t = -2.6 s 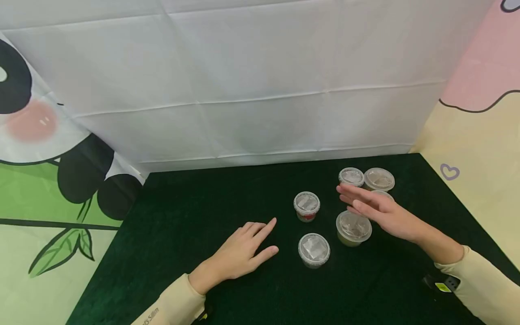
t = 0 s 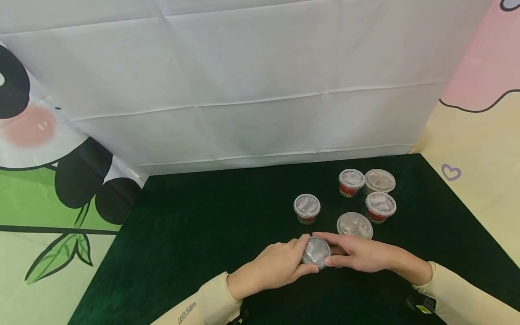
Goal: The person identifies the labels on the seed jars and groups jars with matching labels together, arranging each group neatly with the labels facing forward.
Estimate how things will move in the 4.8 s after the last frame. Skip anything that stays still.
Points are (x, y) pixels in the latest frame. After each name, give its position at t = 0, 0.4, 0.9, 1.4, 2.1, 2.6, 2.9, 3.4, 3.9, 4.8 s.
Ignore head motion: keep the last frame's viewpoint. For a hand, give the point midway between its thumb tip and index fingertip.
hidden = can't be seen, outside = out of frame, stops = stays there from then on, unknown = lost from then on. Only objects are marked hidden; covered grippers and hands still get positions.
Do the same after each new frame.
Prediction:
small seed jar with yellow label: (316, 252) (316, 252) (315, 252) (316, 253) (312, 249) (296, 223) (284, 201) (272, 185) stops
left hand: (308, 252) (307, 252) (308, 250) (309, 251) (303, 243) (286, 212) (272, 187) (258, 174) (257, 177) (253, 178)
right hand: (312, 246) (311, 245) (314, 249) (314, 249) (310, 242) (296, 211) (284, 189) (272, 174) stops

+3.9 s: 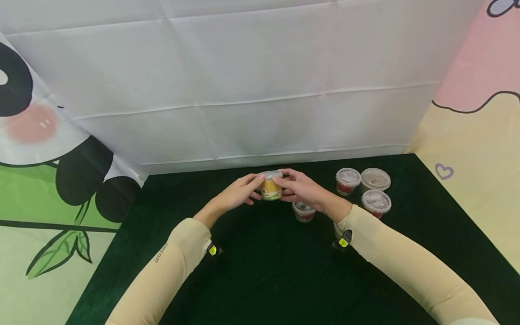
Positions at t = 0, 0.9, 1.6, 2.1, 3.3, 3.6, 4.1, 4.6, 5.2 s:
small seed jar with yellow label: (271, 185) (269, 185) (267, 182) (267, 184) (244, 188) (231, 187) (218, 185) (214, 186) (214, 189)
left hand: (256, 176) (252, 177) (249, 173) (250, 176) (228, 178) (214, 177) (203, 177) (199, 179) (199, 181)
right hand: (270, 174) (268, 174) (267, 170) (268, 171) (244, 176) (230, 176) (219, 177) (213, 182) (214, 182)

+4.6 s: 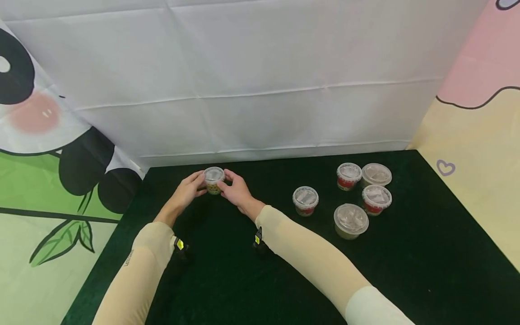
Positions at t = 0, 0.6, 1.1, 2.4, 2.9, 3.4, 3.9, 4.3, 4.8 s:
left hand: (199, 172) (199, 175) (198, 176) (227, 171) (283, 193) (292, 198) stops
right hand: (214, 175) (215, 176) (211, 178) (246, 175) (298, 189) (303, 195) (302, 197) stops

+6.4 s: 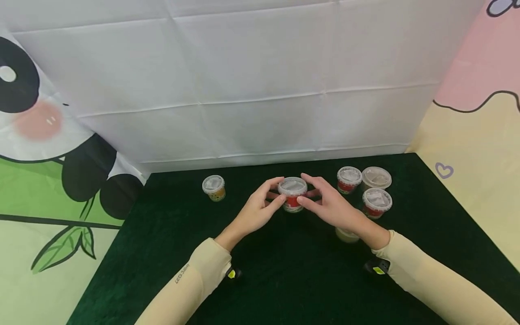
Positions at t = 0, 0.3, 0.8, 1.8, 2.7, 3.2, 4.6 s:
small seed jar with red label: (292, 194) (285, 192) (282, 195) (282, 196) (282, 199) (281, 198) (278, 202)
left hand: (277, 187) (268, 181) (264, 183) (264, 185) (268, 189) (268, 190) (261, 188)
right hand: (293, 187) (290, 183) (285, 187) (285, 186) (280, 188) stops

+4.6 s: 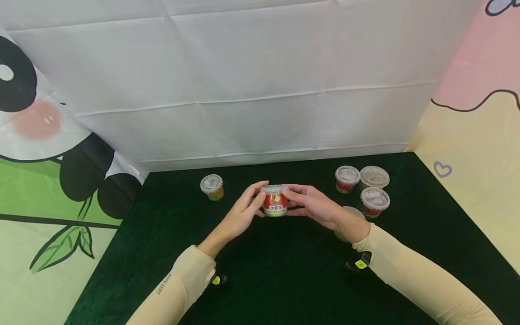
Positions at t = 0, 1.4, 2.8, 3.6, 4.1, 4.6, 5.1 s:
small seed jar with red label: (275, 200) (250, 206) (201, 220) stops
left hand: (259, 187) (234, 194) (187, 214) (188, 215) (189, 214) (215, 204) (286, 205)
right hand: (275, 190) (249, 196) (200, 218) (200, 218) (202, 218) (243, 198) (328, 199)

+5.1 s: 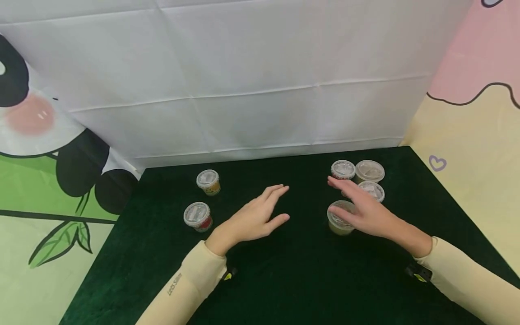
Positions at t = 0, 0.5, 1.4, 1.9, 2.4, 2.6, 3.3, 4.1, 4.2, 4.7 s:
wide seed jar with yellow-green label: (342, 218) (342, 218) (344, 217) (344, 217) (340, 216) (336, 213) (319, 200) (293, 189) (290, 187) (281, 184)
left hand: (281, 200) (322, 214) (327, 216) (328, 216) (324, 212) (321, 207) (306, 196) (279, 184) (276, 182) (267, 178)
right hand: (322, 194) (345, 214) (343, 214) (342, 214) (338, 211) (335, 208) (319, 192) (294, 180) (290, 178) (282, 173)

